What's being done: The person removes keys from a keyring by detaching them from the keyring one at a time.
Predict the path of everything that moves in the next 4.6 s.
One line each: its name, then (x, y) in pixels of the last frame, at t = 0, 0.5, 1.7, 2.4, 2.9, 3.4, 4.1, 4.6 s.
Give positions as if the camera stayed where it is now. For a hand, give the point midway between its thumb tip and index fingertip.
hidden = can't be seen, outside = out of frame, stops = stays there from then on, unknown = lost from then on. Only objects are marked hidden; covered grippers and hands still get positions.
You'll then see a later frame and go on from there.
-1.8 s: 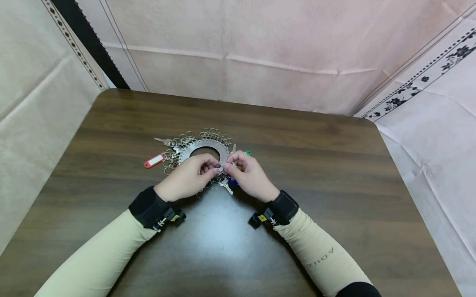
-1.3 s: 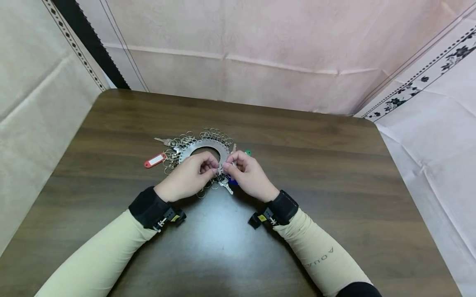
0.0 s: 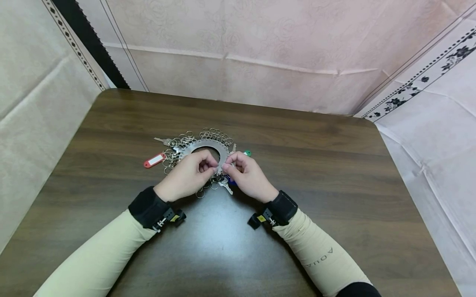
key with blue tag: (227, 184) (227, 184) (227, 184) (227, 184) (232, 183) (230, 183) (239, 181) (244, 184)
right hand: (223, 166) (225, 165) (294, 157) (285, 156) (225, 185) (228, 184) (233, 181) (235, 176)

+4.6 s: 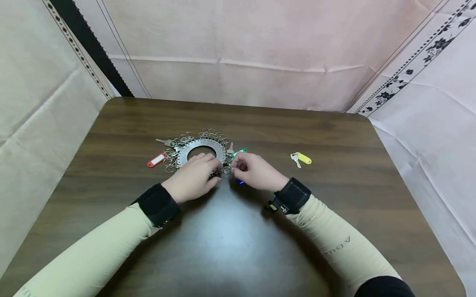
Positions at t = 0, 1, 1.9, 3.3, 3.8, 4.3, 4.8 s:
key with blue tag: (239, 177) (227, 172) (232, 166) (230, 165) (232, 162) stops
left hand: (219, 174) (217, 168) (214, 163) (210, 161) (212, 161) (216, 166) (213, 162)
right hand: (230, 170) (222, 165) (221, 169) (218, 164) stops

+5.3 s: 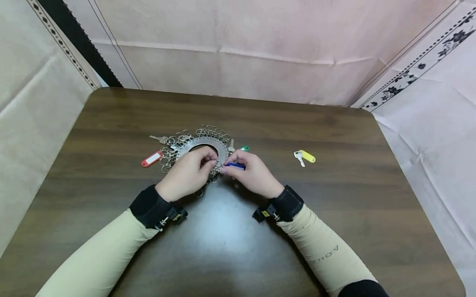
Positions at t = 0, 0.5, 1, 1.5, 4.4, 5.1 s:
left hand: (214, 161) (215, 161) (218, 162) (219, 165) (220, 162) (222, 170)
right hand: (223, 168) (226, 165) (227, 164) (227, 162) (229, 157) (229, 157)

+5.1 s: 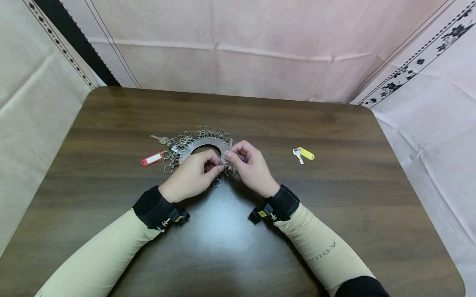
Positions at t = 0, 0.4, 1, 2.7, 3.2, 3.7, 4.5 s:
right hand: (227, 155) (224, 159) (222, 165) (224, 159) (221, 163) (224, 160) (225, 158)

